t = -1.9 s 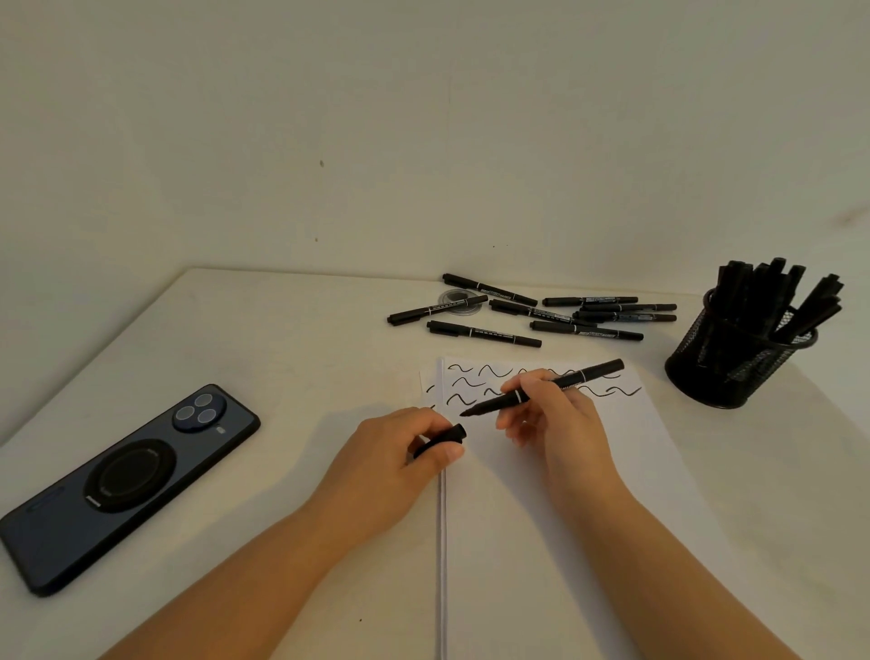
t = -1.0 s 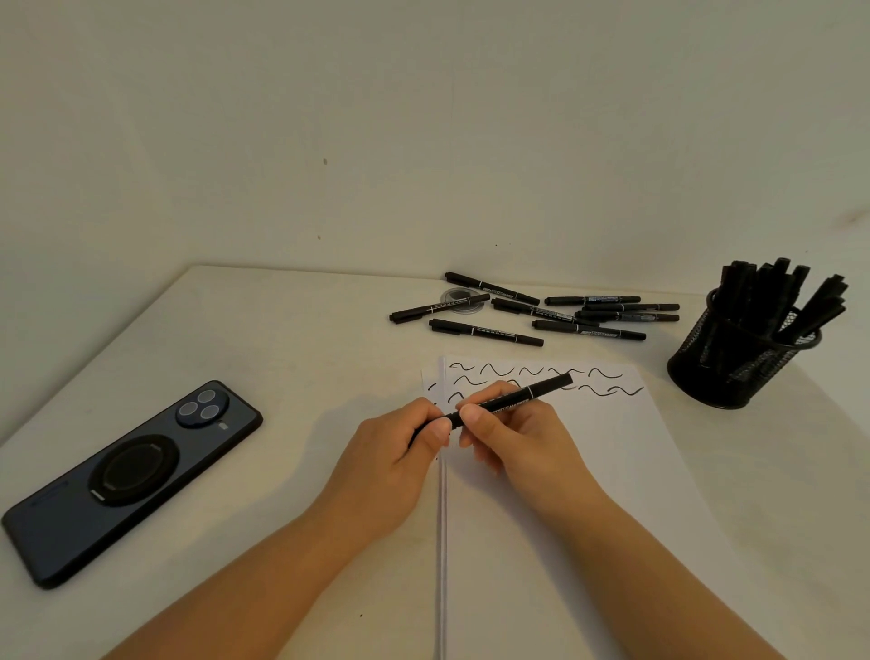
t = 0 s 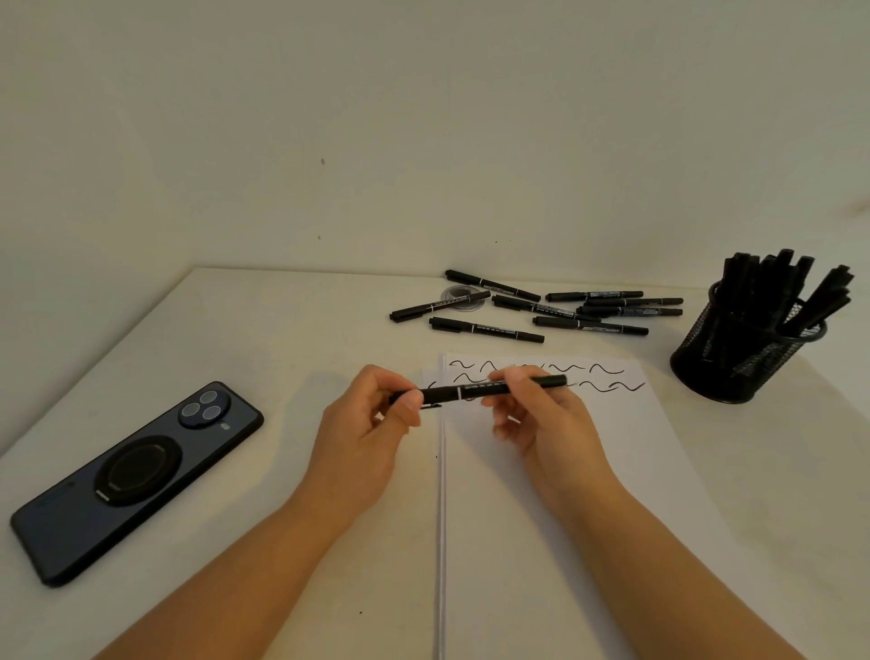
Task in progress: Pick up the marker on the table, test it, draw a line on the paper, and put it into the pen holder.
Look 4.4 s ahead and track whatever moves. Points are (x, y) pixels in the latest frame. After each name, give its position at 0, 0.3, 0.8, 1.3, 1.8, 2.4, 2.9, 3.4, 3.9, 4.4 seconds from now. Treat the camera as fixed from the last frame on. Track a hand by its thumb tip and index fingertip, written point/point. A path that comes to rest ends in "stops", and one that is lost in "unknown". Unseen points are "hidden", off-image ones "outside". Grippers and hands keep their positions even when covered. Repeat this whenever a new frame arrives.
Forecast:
black marker: (478, 391) (455, 401) (527, 341) (848, 238) (784, 289) hidden hidden hidden hidden hidden
black marker: (487, 331) (487, 331) (484, 331) (483, 332) (499, 321) (544, 355) (548, 366) (569, 381) (693, 379) (561, 377)
left hand: (417, 390)/(417, 400) (406, 378)/(411, 391) (503, 325)/(506, 312) (466, 321)/(465, 312) (496, 310)/(489, 311) (520, 379)/(528, 380) (523, 402)/(540, 406) (527, 424)/(547, 448) (490, 451)/(489, 516) (493, 428)/(497, 445)
right hand: (507, 371)/(488, 382) (463, 399)/(462, 395) (530, 359)/(530, 334) (835, 232)/outside (778, 290)/(798, 232) (740, 313)/(766, 262) (608, 357)/(601, 347) (561, 372)/(556, 400) (662, 357)/(650, 385) (529, 374)/(525, 377)

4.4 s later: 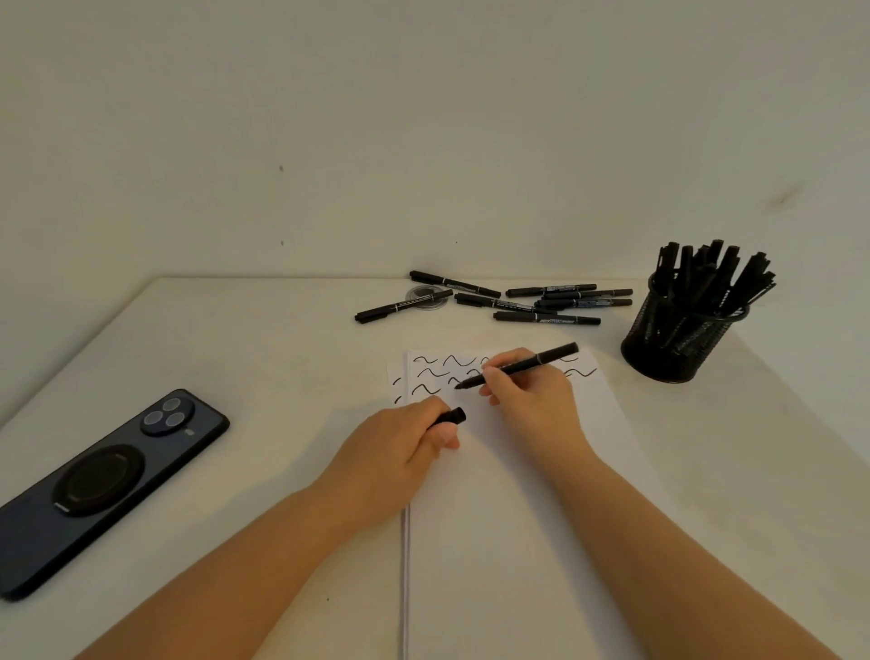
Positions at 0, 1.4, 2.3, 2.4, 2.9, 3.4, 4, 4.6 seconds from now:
black marker: (518, 366) (518, 379) (483, 392) (482, 392) (482, 388) (475, 386) (717, 270) (752, 277)
left hand: (452, 417)/(458, 433) (445, 422)/(450, 439) (435, 404)/(431, 441) (433, 404)/(429, 442) (433, 396)/(432, 417) (437, 374)/(435, 391) (591, 279)/(576, 273) (528, 308)/(523, 302)
right hand: (487, 365)/(482, 367) (494, 373)/(497, 386) (454, 397)/(456, 396) (452, 399)/(457, 396) (451, 396)/(453, 396) (465, 386)/(469, 378) (705, 277)/(711, 249) (739, 277)/(783, 210)

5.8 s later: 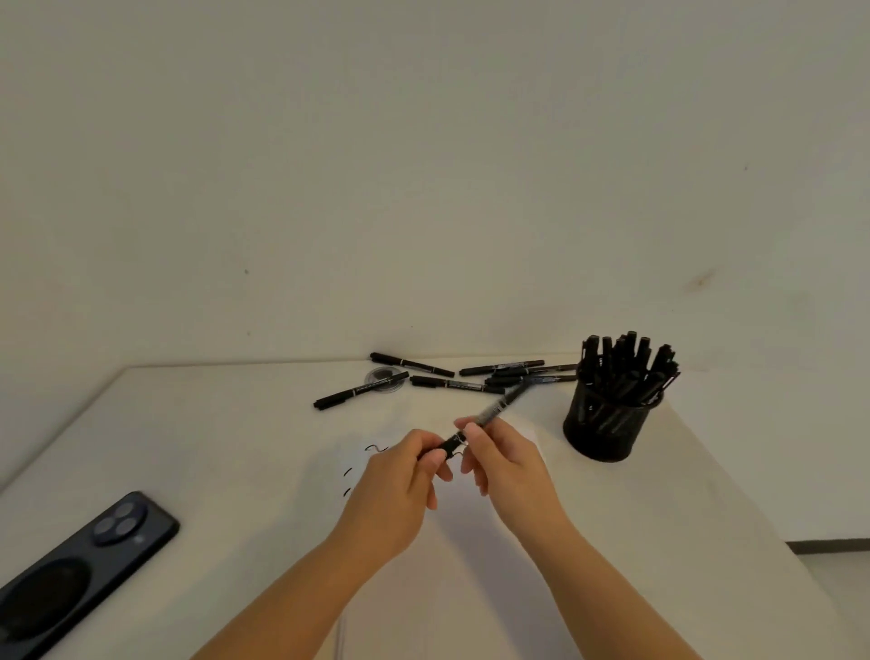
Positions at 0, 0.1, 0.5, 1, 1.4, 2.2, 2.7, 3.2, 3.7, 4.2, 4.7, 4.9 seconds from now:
black marker: (480, 420) (474, 439) (470, 450) (501, 435) (495, 452) (500, 456) (473, 469) (462, 476) (459, 474) (445, 457) (527, 423) (609, 377)
left hand: (441, 446)/(457, 453) (442, 465)/(455, 473) (433, 478)/(442, 505) (371, 441)/(382, 459) (386, 459)/(379, 475) (404, 475)/(411, 465) (413, 482)/(418, 474) (416, 485)/(421, 489) (414, 484)/(428, 491) (403, 445)/(407, 448) (502, 408)/(505, 412) (486, 388)/(488, 387)
right hand: (465, 425)/(452, 427) (457, 432)/(440, 447) (460, 434)/(446, 465) (477, 430)/(471, 446) (470, 448)/(462, 454) (478, 452)/(474, 457) (465, 460)/(458, 464) (446, 476)/(439, 475) (444, 475)/(435, 471) (457, 462)/(447, 452) (523, 432)/(527, 423) (604, 374)/(613, 337)

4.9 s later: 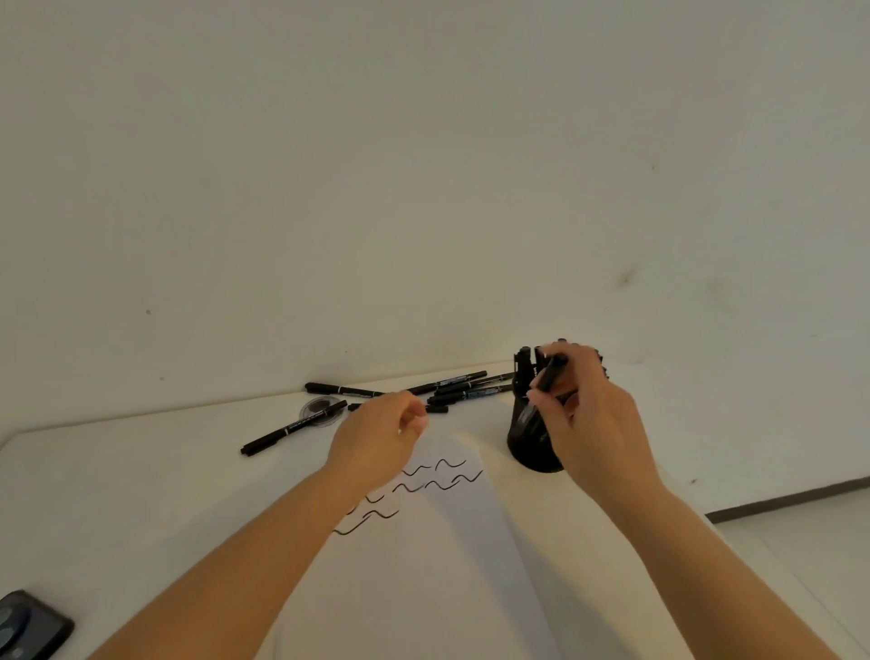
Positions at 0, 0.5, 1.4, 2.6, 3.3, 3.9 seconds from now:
black marker: (541, 389) (565, 381) hidden hidden hidden hidden
black marker: (421, 408) (396, 413) (436, 415) (509, 439) (459, 483) (511, 470)
left hand: (422, 412)/(425, 410) (381, 408)/(378, 405) (411, 426)/(414, 424) (347, 506)/(356, 535) (337, 500)/(344, 507) (351, 514)/(356, 506)
right hand: (532, 390)/(535, 353) (560, 377)/(562, 325) (544, 402)/(555, 354) (477, 436)/(472, 460) (428, 491)/(422, 495) (469, 472)/(466, 469)

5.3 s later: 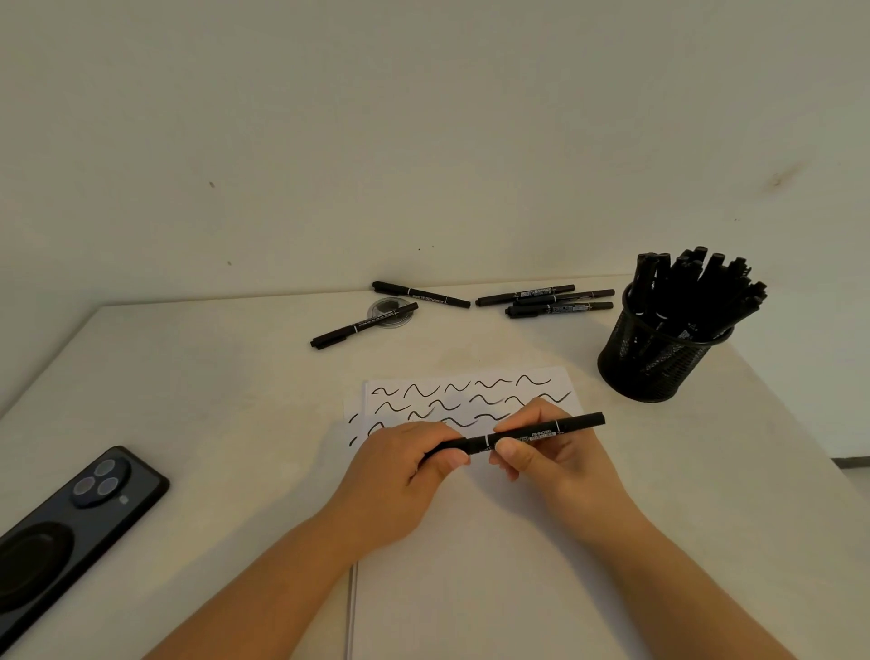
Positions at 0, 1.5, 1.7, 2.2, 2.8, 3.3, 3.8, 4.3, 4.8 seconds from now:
black marker: (517, 437) (589, 369) (639, 368) (764, 270) (674, 305) hidden hidden hidden hidden
black marker: (559, 309) (559, 309) (559, 309) (551, 310) (550, 310) (565, 277) (595, 402) (599, 385) (608, 393)
left hand: (467, 446)/(469, 453) (555, 332)/(549, 342) (646, 309)/(637, 312) (520, 305)/(520, 294) (536, 314)/(522, 306) (529, 313)/(525, 309) (547, 446)/(547, 447) (475, 444)/(481, 432) (470, 444)/(478, 436)
right hand: (494, 442)/(498, 437) (584, 385)/(579, 367) (607, 368)/(604, 335) (732, 271)/(795, 187) (674, 319)/(673, 271) (618, 344)/(610, 331) (564, 399)/(538, 430) (567, 391)/(566, 392) (577, 401)/(576, 403)

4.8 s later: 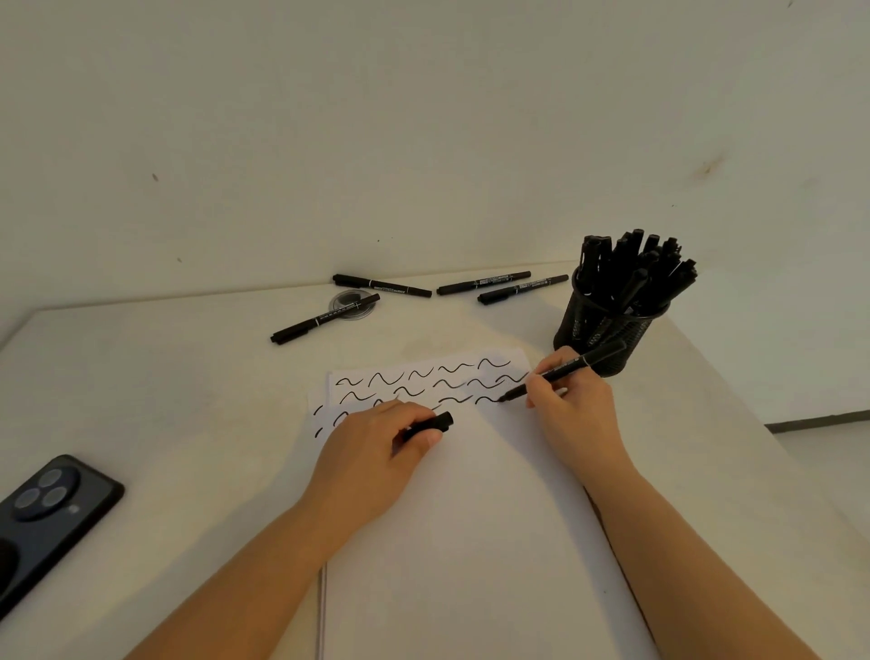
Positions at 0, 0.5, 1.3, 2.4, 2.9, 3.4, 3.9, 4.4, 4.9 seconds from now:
black marker: (561, 372) (552, 376) (498, 402) (452, 396) (534, 311) (640, 210) (613, 263) hidden hidden
black marker: (325, 318) (325, 318) (325, 318) (325, 318) (325, 318) (338, 323) (401, 324) (465, 335) (535, 387)
left hand: (433, 427)/(440, 419) (435, 428)/(440, 420) (440, 428)/(443, 422) (410, 391)/(411, 386) (370, 322)/(370, 309) (330, 321)/(327, 318) (386, 327)/(385, 322) (444, 350)/(453, 354) (491, 414)/(499, 434)
right hand: (532, 379)/(531, 381) (531, 369)/(522, 377) (485, 406)/(489, 406) (473, 406)/(462, 395) (520, 307)/(521, 292) (614, 223)/(640, 197) (598, 281)/(603, 228) (571, 305)/(573, 281) (519, 365)/(504, 398)

